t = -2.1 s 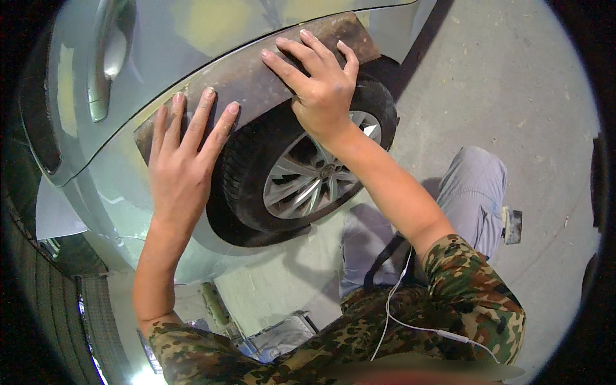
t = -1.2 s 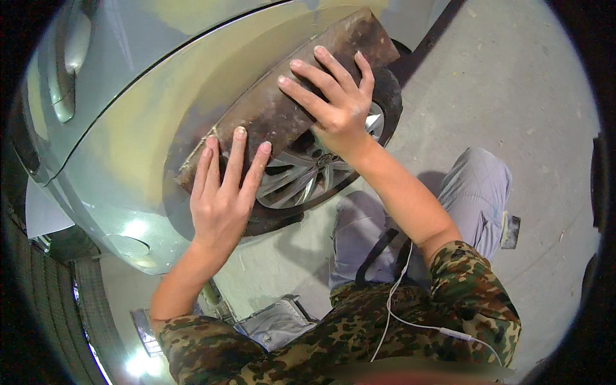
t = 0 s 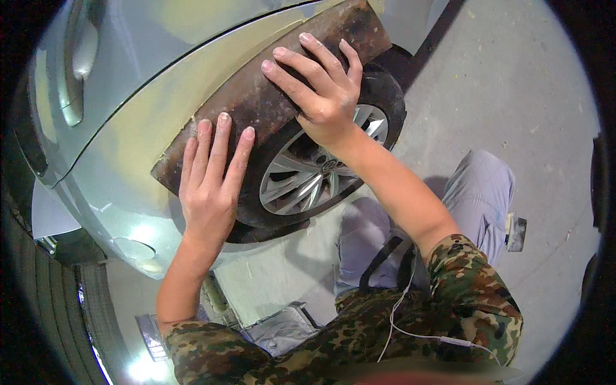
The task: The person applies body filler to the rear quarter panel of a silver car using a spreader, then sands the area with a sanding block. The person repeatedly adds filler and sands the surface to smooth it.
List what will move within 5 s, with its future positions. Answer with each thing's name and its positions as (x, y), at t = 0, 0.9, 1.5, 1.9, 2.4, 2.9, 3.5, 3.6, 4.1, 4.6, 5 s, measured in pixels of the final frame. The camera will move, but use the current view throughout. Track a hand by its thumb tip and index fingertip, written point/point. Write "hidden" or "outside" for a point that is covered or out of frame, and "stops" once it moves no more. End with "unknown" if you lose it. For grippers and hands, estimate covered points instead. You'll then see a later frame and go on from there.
long rusty metal spreader blade: (264, 97) (264, 101) (262, 91) (264, 98) (263, 94) (252, 66) (268, 94) (272, 99) (302, 113) (330, 51) (342, 34)
left hand: (225, 161)/(247, 128) (233, 165)/(247, 132) (222, 164)/(242, 126) (229, 163)/(248, 132) (215, 170)/(244, 132) (188, 131)/(229, 91) (226, 164)/(250, 131) (233, 169)/(255, 136) (253, 175)/(284, 145) (280, 106)/(328, 70) (284, 76)/(342, 51)
right hand: (284, 83)/(265, 69) (286, 87)/(264, 74) (287, 78)/(268, 65) (285, 87)/(265, 76) (293, 86)/(272, 72) (293, 53)/(259, 39) (287, 86)/(269, 74) (289, 91)/(272, 80) (318, 107)/(299, 95) (355, 51)/(342, 30) (363, 37)/(347, 21)

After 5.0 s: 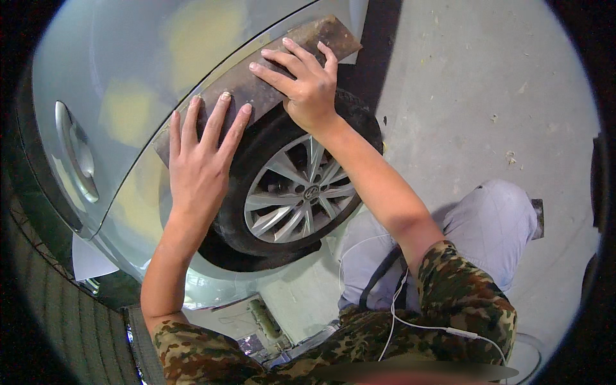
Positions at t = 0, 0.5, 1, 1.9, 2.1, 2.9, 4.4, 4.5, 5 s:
long rusty metal spreader blade: (248, 87) (242, 81) (249, 90) (260, 120) (253, 102) (253, 108) (237, 121) (242, 123) (252, 95)
left hand: (211, 144)/(246, 105) (209, 140)/(238, 101) (220, 146)/(246, 111) (228, 171)/(254, 138) (219, 153)/(246, 118) (221, 163)/(246, 125) (214, 176)/(232, 143) (220, 178)/(238, 145) (210, 145)/(246, 110)
right hand: (277, 76)/(252, 70) (272, 71)/(244, 65) (280, 80)/(250, 74) (281, 110)/(261, 102) (278, 91)/(255, 84) (280, 95)/(258, 88) (255, 118)/(237, 109) (262, 119)/(243, 110) (275, 83)/(252, 77)

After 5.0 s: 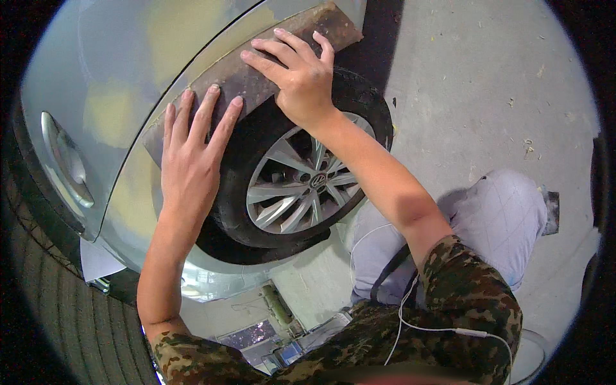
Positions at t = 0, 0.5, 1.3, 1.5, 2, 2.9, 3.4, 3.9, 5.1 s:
long rusty metal spreader blade: (244, 81) (250, 98) (220, 103) (232, 110) (241, 82) (251, 108) (234, 114) (237, 83) (255, 112)
left hand: (203, 139)/(238, 98) (224, 155)/(249, 117) (195, 162)/(214, 123) (204, 165)/(230, 129) (206, 140)/(237, 101) (232, 162)/(252, 126) (220, 173)/(232, 140) (209, 146)/(236, 107) (233, 167)/(256, 132)
right hand: (271, 66)/(244, 61) (278, 84)/(253, 78) (239, 93)/(215, 85) (253, 98)/(230, 91) (272, 67)/(240, 59) (276, 93)/(253, 86) (247, 111)/(229, 104) (273, 71)/(240, 63) (280, 99)/(256, 92)

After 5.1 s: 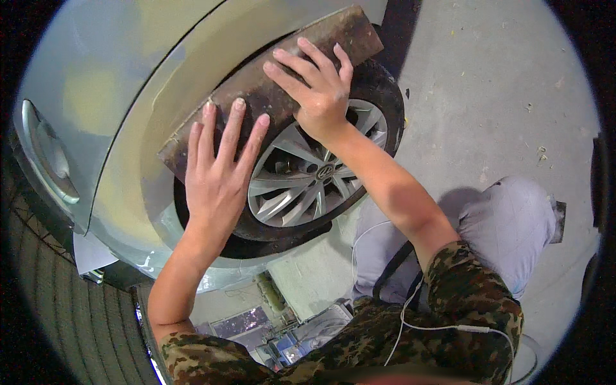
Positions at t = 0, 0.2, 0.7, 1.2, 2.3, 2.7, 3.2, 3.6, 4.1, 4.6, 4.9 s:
long rusty metal spreader blade: (264, 94) (265, 84) (237, 39) (246, 51) (266, 96) (293, 135) (169, 136) (259, 241) (261, 261) (277, 273) (280, 268)
small metal putty scraper: (559, 222) (559, 222) (559, 222) (559, 222) (559, 222) (559, 222) (559, 222) (550, 203) (544, 225) (582, 184) outside
left hand: (236, 156)/(264, 117) (229, 157)/(264, 115) (187, 119)/(232, 68) (202, 125)/(243, 81) (234, 161)/(265, 122) (263, 200)/(283, 162) (238, 195)/(236, 177) (256, 246)/(270, 219) (287, 265)/(272, 242) (289, 274)/(276, 252) (291, 266)/(289, 251)
right hand: (292, 81)/(266, 72) (297, 71)/(268, 59) (283, 22)/(238, 13) (281, 36)/(248, 32) (297, 82)/(269, 74) (324, 120)/(295, 111) unknown

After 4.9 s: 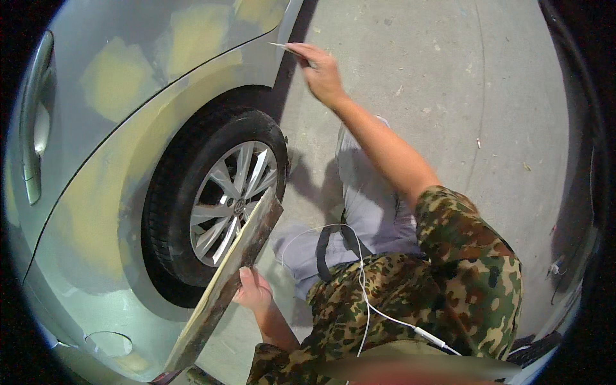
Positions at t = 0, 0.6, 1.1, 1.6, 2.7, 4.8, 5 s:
long rusty metal spreader blade: (229, 277) (228, 283) (228, 273) (223, 295) (221, 310) (225, 296) (227, 295)
small metal putty scraper: (290, 51) (250, 72) (288, 226) (224, 93) (184, 121) (245, 78) (219, 64)
left hand: (238, 270)/(231, 259) (239, 274)/(229, 264) (252, 265)/(231, 250) (230, 296)/(213, 282) (229, 315)/(210, 306) (232, 296)/(217, 285) (233, 293)/(219, 284)
right hand: (307, 64)/(293, 47) (265, 86)/(249, 73) (310, 218)/(283, 227) (252, 106)/(235, 89) (189, 139)/(166, 132) (257, 86)/(246, 69) (242, 71)/(227, 60)

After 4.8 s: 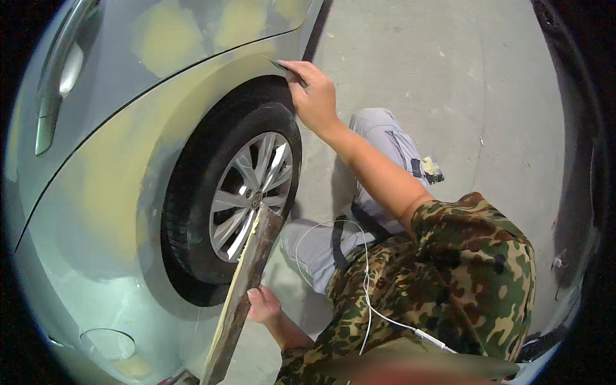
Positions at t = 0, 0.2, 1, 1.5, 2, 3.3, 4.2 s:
long rusty metal spreader blade: (242, 291) (245, 288) (249, 284) (253, 286) (286, 244) (262, 304) (255, 303)
small metal putty scraper: (282, 67) (259, 54) (248, 52) (292, 37) (312, 203) (200, 112) (255, 241)
left hand: (249, 290)/(233, 280) (252, 285)/(236, 278) (254, 284)/(244, 270) (259, 283)/(247, 272) (310, 241)/(295, 225) (263, 303)/(255, 302) (259, 309)/(250, 305)
right hand: (288, 77)/(279, 63) (276, 64)/(264, 53) (267, 59)/(252, 51) (306, 47)/(296, 37) (292, 211)/(276, 218) (218, 131)/(204, 116) (275, 226)/(258, 236)

